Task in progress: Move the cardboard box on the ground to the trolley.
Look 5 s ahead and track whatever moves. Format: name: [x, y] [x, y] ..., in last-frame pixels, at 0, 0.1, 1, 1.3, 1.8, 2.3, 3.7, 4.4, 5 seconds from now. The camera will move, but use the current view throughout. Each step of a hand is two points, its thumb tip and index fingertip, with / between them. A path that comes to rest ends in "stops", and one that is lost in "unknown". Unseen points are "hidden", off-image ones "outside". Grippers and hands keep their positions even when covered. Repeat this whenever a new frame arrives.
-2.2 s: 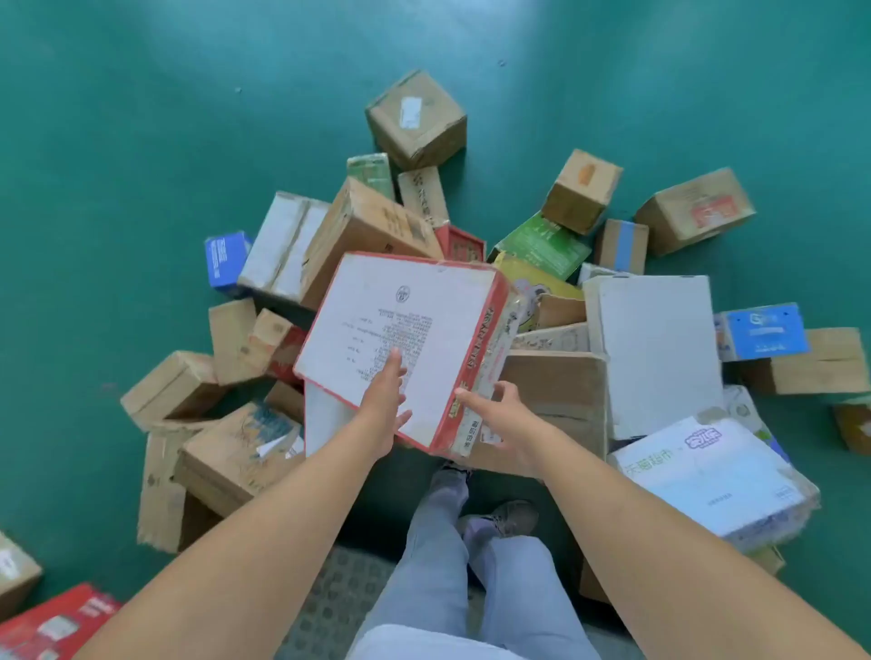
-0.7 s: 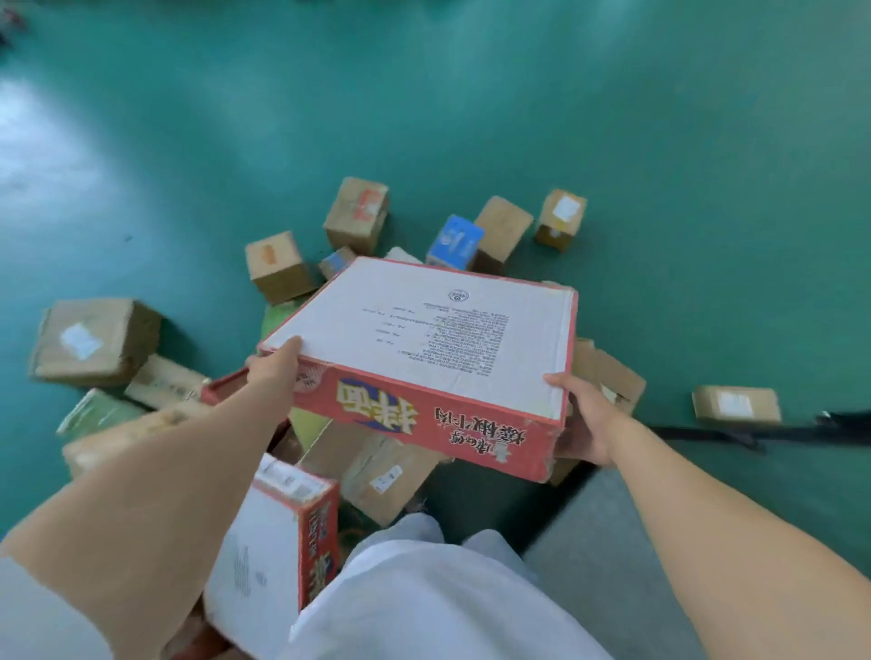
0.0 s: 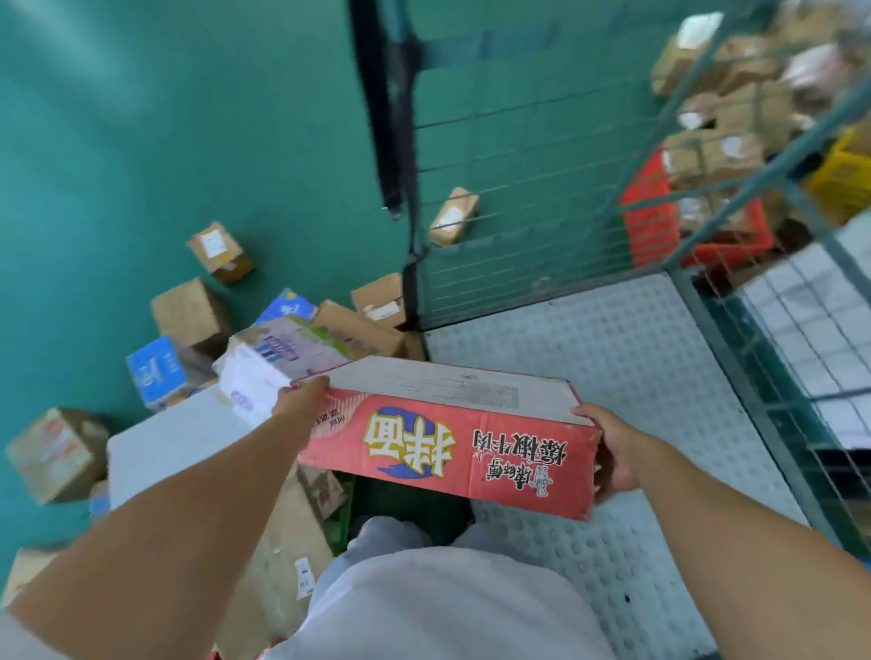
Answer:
red and white noodle carton: [452, 433] [484, 434] [608, 377] [626, 364] [657, 341] [660, 332] stops
left hand: [325, 375]/[305, 390] [381, 363]/[363, 377] [595, 296]/[586, 296] [607, 290]/[608, 285] [615, 285]/[617, 285] [636, 339]/[639, 339] outside outside outside
right hand: [567, 412]/[566, 449] [617, 432]/[615, 468] [703, 456]/[698, 449] [683, 432]/[682, 424] [683, 406]/[681, 404] [665, 402]/[663, 404] outside outside outside

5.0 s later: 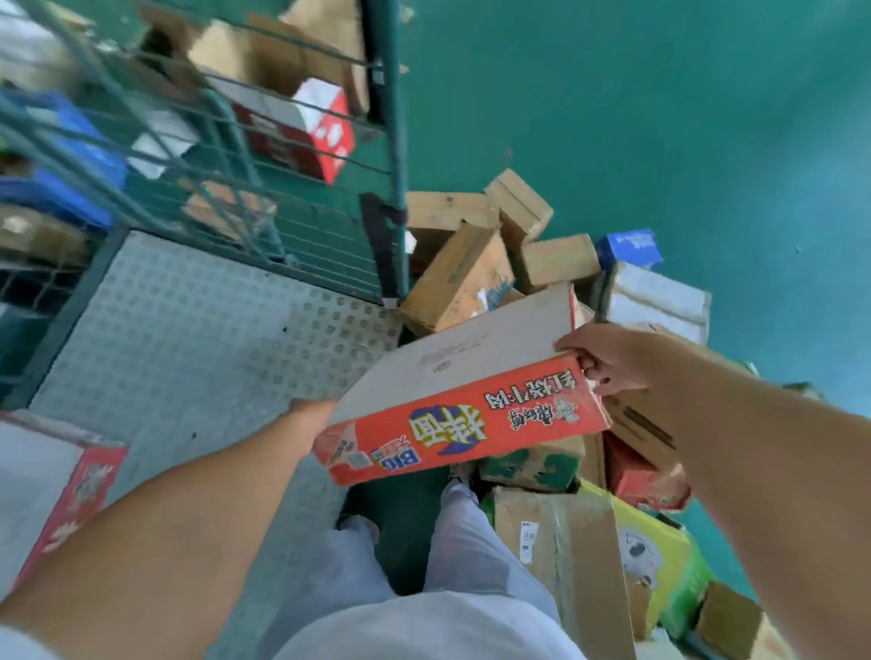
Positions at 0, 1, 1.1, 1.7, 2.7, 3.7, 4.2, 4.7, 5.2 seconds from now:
orange-red and white BIG noodle carton: [463, 395] [161, 385] [176, 375] [140, 317] [147, 309] stops
left hand: [344, 408]/[333, 417] outside outside [78, 394]/[64, 397] [190, 346]/[195, 348] [372, 407]/[373, 410] [477, 418]/[474, 421] [493, 359]/[486, 362] [449, 322]/[433, 303]
right hand: [559, 353]/[573, 355] [125, 257]/[140, 267] unknown

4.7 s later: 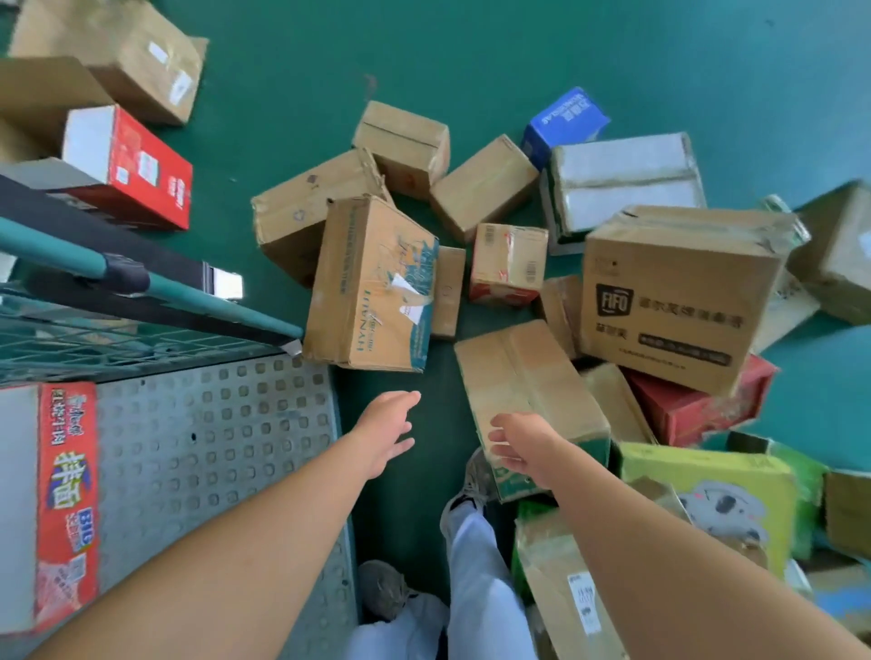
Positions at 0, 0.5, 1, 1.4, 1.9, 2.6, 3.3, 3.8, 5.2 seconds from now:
brown HYNAUT box with blue print: [374, 286] [363, 278] [365, 285] [362, 324] [327, 527] outside outside outside outside
left hand: [417, 392]/[414, 394] [361, 345]/[332, 330] [359, 341]/[330, 324] [321, 338]/[313, 350] [198, 537]/[235, 562] outside outside outside outside
right hand: [498, 429]/[493, 429] [429, 379]/[432, 386] [411, 341]/[420, 356] [436, 341]/[459, 346] [382, 449]/[418, 448] outside outside outside outside

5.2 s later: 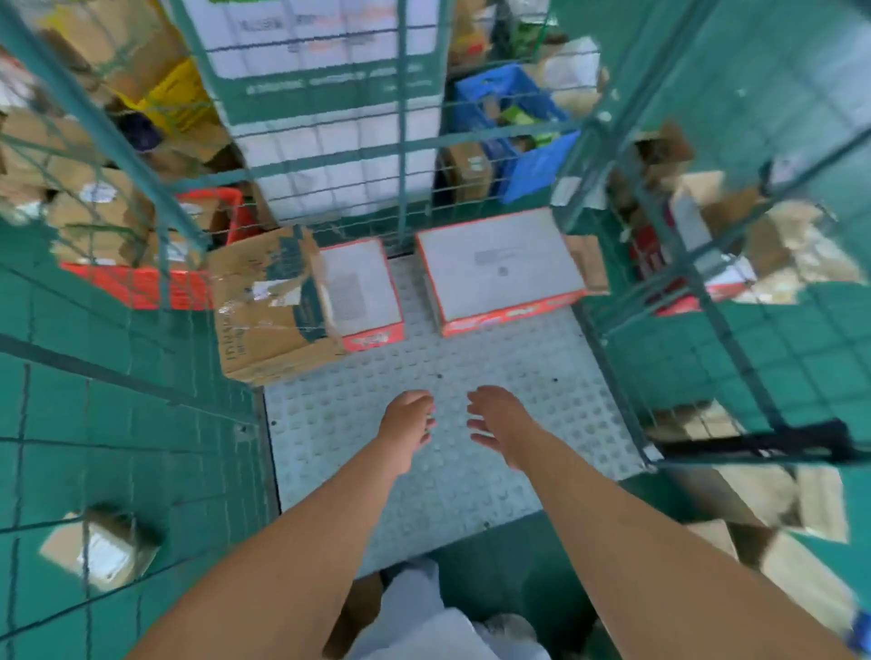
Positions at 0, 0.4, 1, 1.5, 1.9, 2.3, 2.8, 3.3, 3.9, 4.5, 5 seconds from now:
brown box with torn green sides: outside outside outside outside outside outside outside outside outside [555, 469] [445, 332]
left hand: [430, 401]/[436, 399] [649, 551]/[657, 562] outside outside outside outside outside/[647, 646] [812, 654]/[752, 613] [804, 537]/[715, 515] [484, 384]/[469, 407] [393, 357]/[383, 366]
right hand: [467, 399]/[466, 394] [714, 613]/[694, 608] outside outside outside outside outside outside outside [647, 389]/[637, 454] [501, 329]/[501, 343]

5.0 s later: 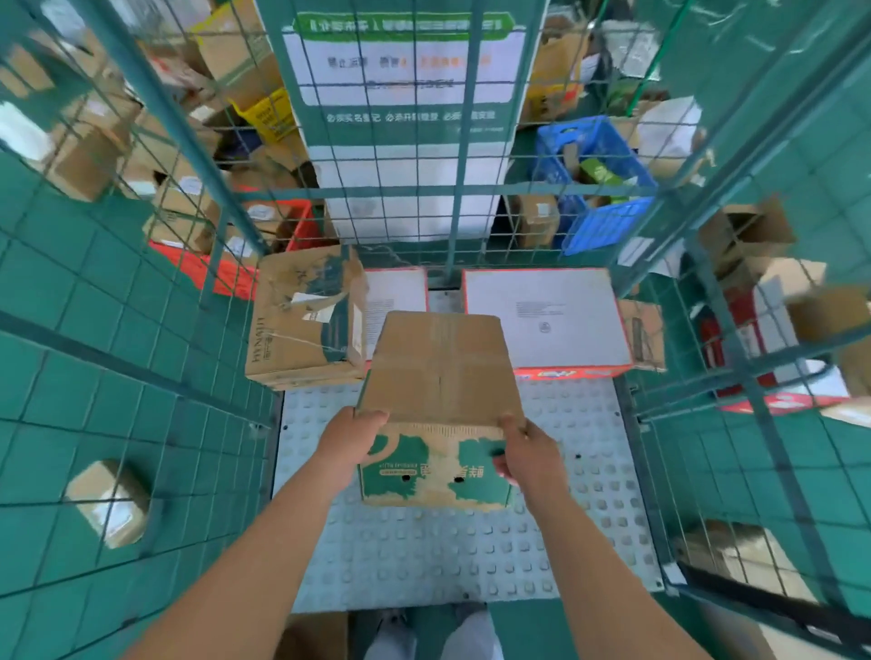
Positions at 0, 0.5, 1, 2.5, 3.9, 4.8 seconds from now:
brown box with torn green sides: [438, 406] [410, 307] [405, 292] [393, 300] stops
left hand: [385, 413]/[375, 418] [374, 336]/[365, 342] [384, 362]/[366, 323] outside outside outside
right hand: [505, 412]/[503, 425] [452, 330]/[454, 331] [442, 336]/[457, 334] outside outside outside

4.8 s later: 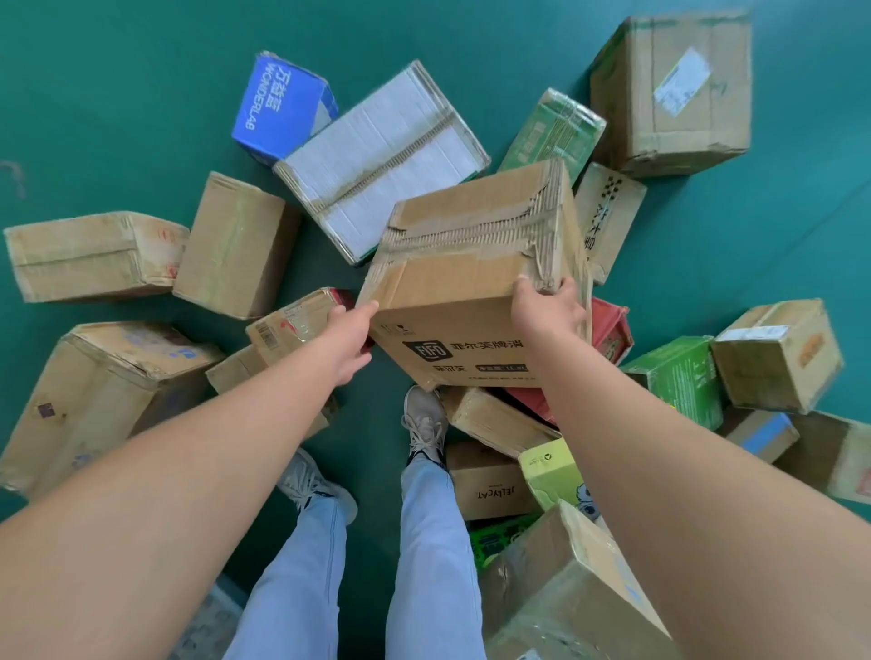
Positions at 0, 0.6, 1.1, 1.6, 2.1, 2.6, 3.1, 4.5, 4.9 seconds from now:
brown FIFO cardboard box: [476, 272] [470, 312] [186, 494] outside outside outside outside outside outside
left hand: [377, 303]/[356, 306] [368, 314]/[343, 333] outside outside outside outside outside outside outside
right hand: [530, 274]/[573, 279] [569, 332]/[579, 350] [165, 566]/[323, 498] outside outside outside outside outside outside

